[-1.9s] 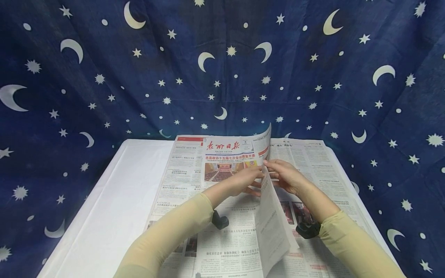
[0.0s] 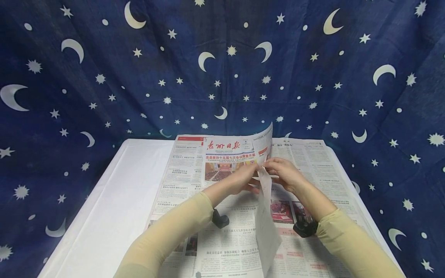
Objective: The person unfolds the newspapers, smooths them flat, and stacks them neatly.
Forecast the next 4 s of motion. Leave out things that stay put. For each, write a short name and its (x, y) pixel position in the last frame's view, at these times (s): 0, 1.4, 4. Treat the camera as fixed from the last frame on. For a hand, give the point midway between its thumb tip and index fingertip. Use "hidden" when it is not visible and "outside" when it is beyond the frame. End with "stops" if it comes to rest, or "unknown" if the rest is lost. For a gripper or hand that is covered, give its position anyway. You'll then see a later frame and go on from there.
newspaper with red masthead: (241, 212) (245, 196) (254, 200)
left hand: (265, 170) (170, 169) (158, 192)
right hand: (265, 165) (346, 178) (361, 201)

